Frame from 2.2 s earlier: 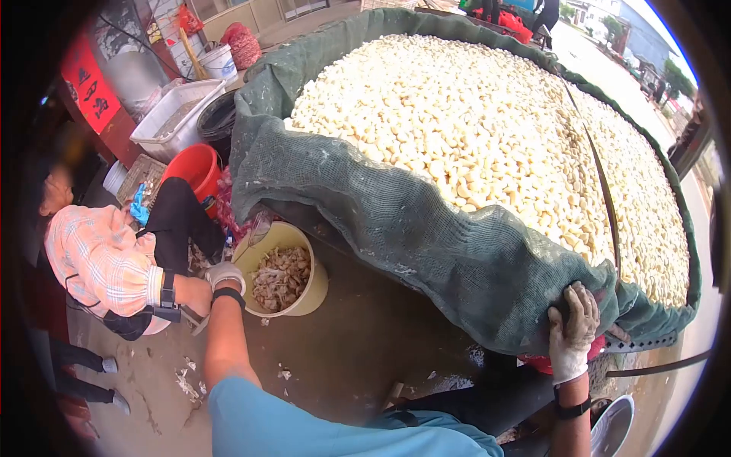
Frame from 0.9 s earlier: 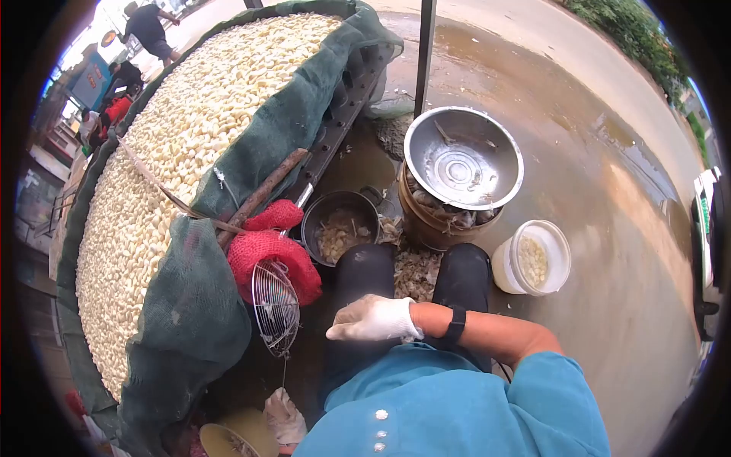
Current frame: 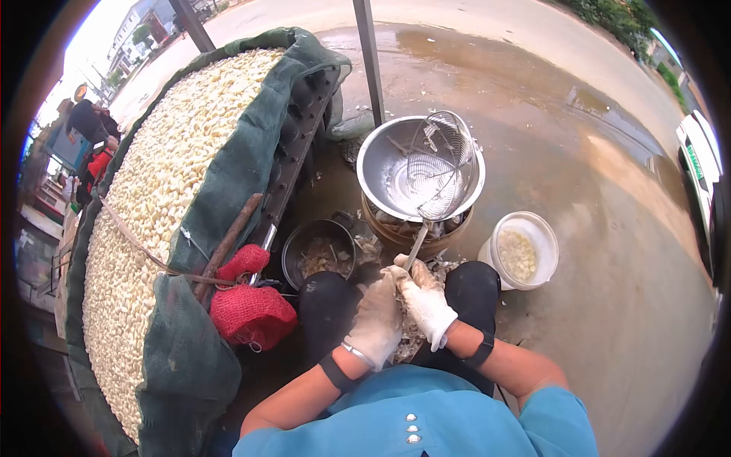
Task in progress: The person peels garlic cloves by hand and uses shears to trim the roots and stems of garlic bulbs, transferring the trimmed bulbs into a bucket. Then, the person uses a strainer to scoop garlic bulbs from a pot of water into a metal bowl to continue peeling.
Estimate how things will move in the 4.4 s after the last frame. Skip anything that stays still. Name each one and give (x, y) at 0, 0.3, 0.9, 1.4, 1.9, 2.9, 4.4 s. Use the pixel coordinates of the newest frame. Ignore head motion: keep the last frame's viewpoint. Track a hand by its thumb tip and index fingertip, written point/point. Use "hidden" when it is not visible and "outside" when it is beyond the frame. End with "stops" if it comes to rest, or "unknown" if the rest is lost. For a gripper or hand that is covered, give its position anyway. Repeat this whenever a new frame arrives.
wire strainer with yellow handle: (436, 189) (490, 181) (520, 174) (485, 165) (446, 168) (457, 174) (418, 149)
stainless steel bowl: (418, 169) (418, 169) (420, 171) (360, 136) (357, 157) (362, 153) (363, 156)
white garlic bulb with stem: hidden hidden hidden hidden hidden (428, 171) (392, 156)
left hand: (399, 301)/(394, 275) (424, 284)/(422, 257) (388, 201)/(389, 202) (337, 189)/(335, 188) (333, 205)/(335, 204) (340, 200)/(341, 199) (341, 198)/(344, 199)
right hand: (397, 271)/(394, 262) (466, 242)/(456, 240) (519, 227)/(517, 228) (499, 225)/(498, 219) (476, 208)/(478, 213) (474, 213)/(466, 219) (453, 199)/(447, 202)

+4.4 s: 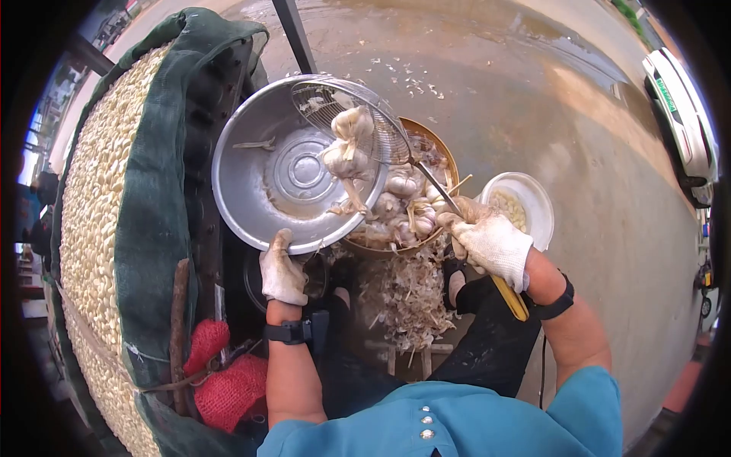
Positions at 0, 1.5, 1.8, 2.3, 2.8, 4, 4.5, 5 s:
wire strainer with yellow handle: (383, 143) (445, 147) (438, 146) (441, 150) (433, 151) (435, 144) (407, 155) (407, 155)
small brownish garlic bulb: (353, 123) (305, 147) (306, 146) (306, 144) (306, 145) stops
white garlic bulb with stem: (344, 159) (298, 199) (299, 196) (299, 197) (299, 198) (290, 199) stops
round white garlic bulb: hidden hidden (399, 173) (396, 173) (394, 169) (335, 177) stops
purplish garlic bulb with stem: hidden hidden hidden hidden hidden hidden (409, 199) (373, 119)
right hand: (451, 217)/(440, 219) (463, 208)/(470, 224) (446, 215)/(452, 232) (448, 203)/(445, 211) (455, 202)/(452, 213) (471, 194)/(465, 196) (421, 192)/(417, 184) (415, 115)/(402, 110)

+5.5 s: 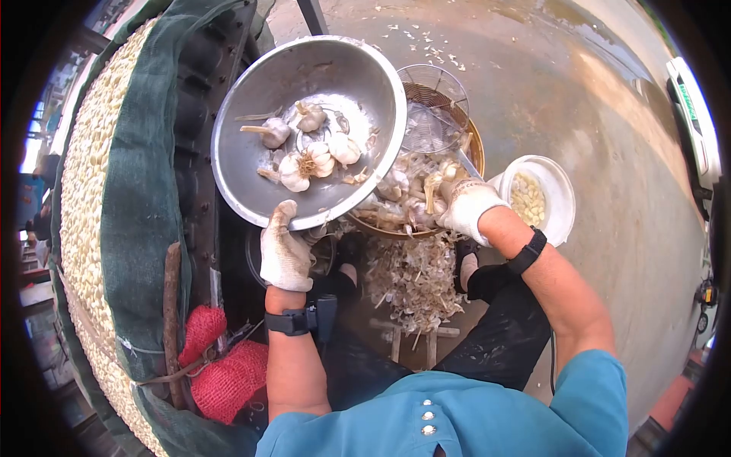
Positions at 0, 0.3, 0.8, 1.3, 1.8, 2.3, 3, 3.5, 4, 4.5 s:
purplish garlic bulb with stem: (273, 133) (274, 131) (275, 131) (279, 129) (284, 128) (286, 125) (287, 126) (289, 124) (284, 127) (282, 128)
pinkish garlic bulb: (448, 183) (463, 162) (336, 156) (336, 184) (338, 182) (323, 187) stops
large long-stemmed garlic bulb: hidden hidden (430, 206) (451, 175) (411, 85) (361, 142) stops
garlic bulb with loose white skin: hidden hidden hidden hidden hidden (401, 151) (440, 63) (314, 153) stops
pale purple garlic bulb: hidden hidden hidden hidden hidden hidden hidden (408, 160) (440, 126) (333, 120)
right hand: (440, 213)/(449, 200) (456, 170)/(464, 159) (419, 217)/(430, 196) (453, 180)/(466, 167) (423, 91)/(428, 77) (392, 147)/(391, 142) (476, 55)/(460, 54) (402, 161)/(395, 143) (430, 136)/(444, 111) (434, 160)/(425, 146)

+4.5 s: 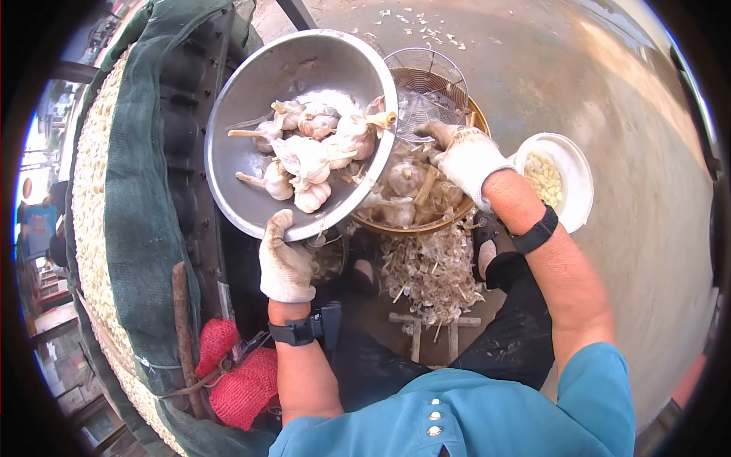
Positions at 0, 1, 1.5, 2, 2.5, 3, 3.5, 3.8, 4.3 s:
white garlic bulb with stem: (439, 154) (294, 76) (274, 137) (273, 138) (271, 139) (273, 140) stops
white short-stemmed garlic bulb: hidden hidden hidden (391, 183) (345, 84) (297, 92) stops
small white garlic bulb: hidden hidden hidden hidden hidden (412, 191) (435, 108) (297, 115) (278, 115)
right hand: (434, 150)/(423, 135) (384, 33)/(370, 32) (382, 192)/(386, 178) (376, 197)/(377, 181) (501, 153)/(487, 130) (401, 207)/(402, 196) (438, 83)/(427, 86) (369, 65)/(352, 71) (407, 179)/(405, 162)

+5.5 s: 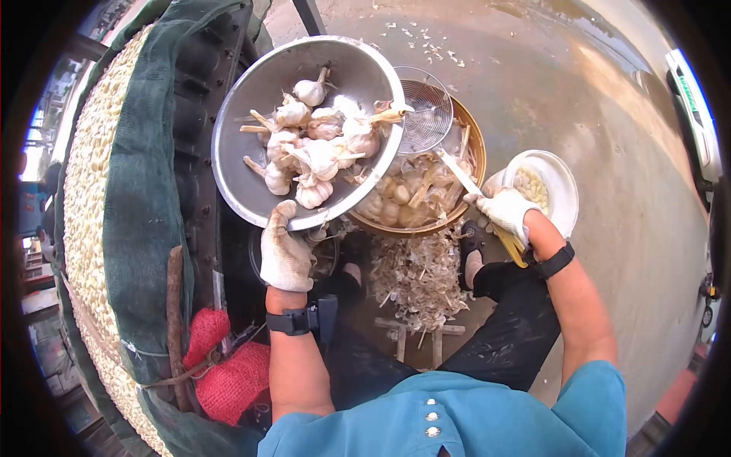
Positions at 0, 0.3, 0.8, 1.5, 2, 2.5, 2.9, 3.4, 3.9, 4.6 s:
wire strainer with yellow handle: (428, 133) (448, 111) (451, 106) (447, 129) (448, 131) (446, 134) (442, 141) (436, 153) (434, 159) (439, 160)
clump of garlic bulbs: hidden hidden hidden hidden hidden hidden (420, 151) (418, 161) stops
right hand: (470, 202)/(479, 205) (507, 186)/(508, 185) (533, 164)/(533, 157) (520, 183)/(521, 195) (523, 180)/(524, 182) (511, 182)/(517, 190) (503, 196)/(507, 201) (490, 210)/(494, 214) (483, 213)/(493, 218) (489, 214)/(491, 224)

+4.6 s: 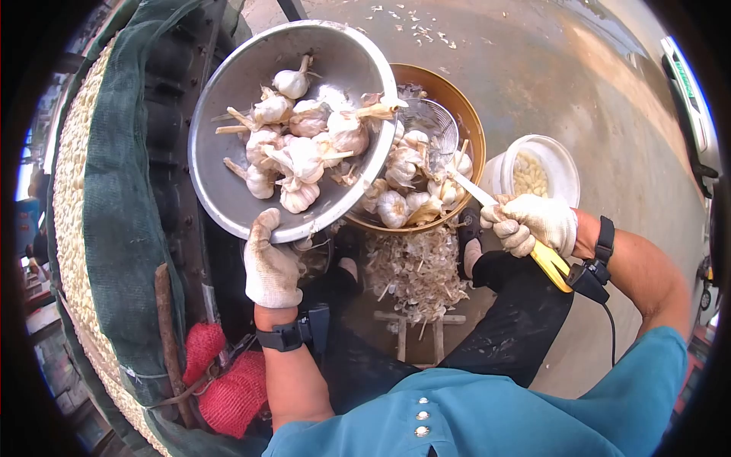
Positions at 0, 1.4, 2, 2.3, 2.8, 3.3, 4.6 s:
wire strainer with yellow handle: (436, 153) (356, 52) (441, 30) (445, 77) (423, 94) stops
clump of garlic bulbs: (407, 158) (309, 48) (288, 149) (289, 147) (291, 148) (290, 149) (285, 157)
yellowish garlic bulb with stem: hidden hidden hidden hidden (446, 165) (443, 149) (303, 115)
left hand: (271, 212)/(280, 202) (267, 212)/(282, 203) (269, 213)/(277, 187) stops
right hand: (492, 211)/(494, 222) (493, 190)/(482, 183) (507, 146)/(497, 150) (506, 160)/(502, 169) (487, 134)/(487, 125) (463, 144)/(461, 141) (436, 146)/(445, 134)

